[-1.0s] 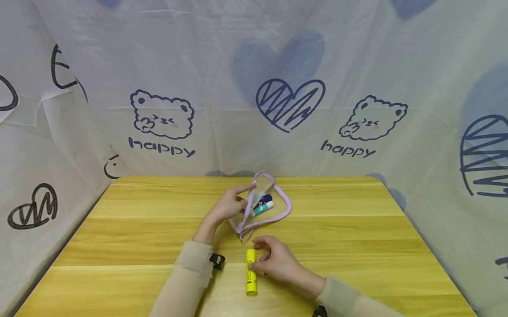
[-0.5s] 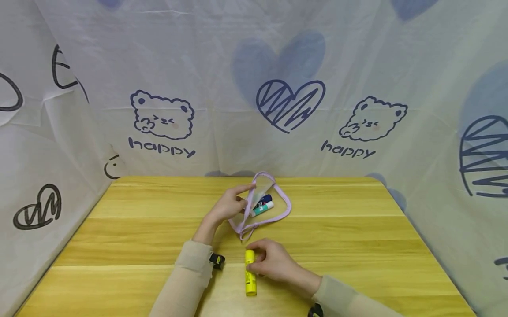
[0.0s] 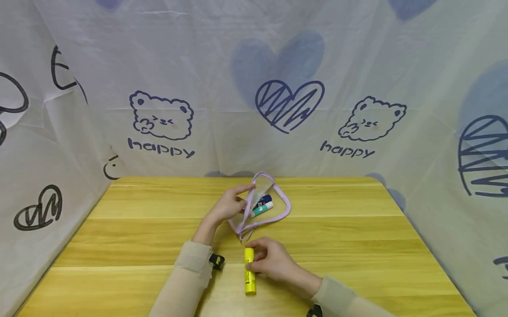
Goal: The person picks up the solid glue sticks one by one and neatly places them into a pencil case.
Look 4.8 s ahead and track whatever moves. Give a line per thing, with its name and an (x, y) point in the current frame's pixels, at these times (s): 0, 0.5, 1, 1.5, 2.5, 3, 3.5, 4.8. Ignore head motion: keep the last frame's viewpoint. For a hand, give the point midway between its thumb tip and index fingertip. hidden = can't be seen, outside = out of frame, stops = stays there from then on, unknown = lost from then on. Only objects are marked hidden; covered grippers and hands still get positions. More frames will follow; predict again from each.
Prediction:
yellow glue stick: (250, 271) (250, 268) (251, 257) (255, 240) (269, 213) (268, 210) (267, 212) (263, 212)
right hand: (245, 253) (247, 250) (250, 238) (259, 225) (273, 203) (272, 201) (271, 202) (267, 205)

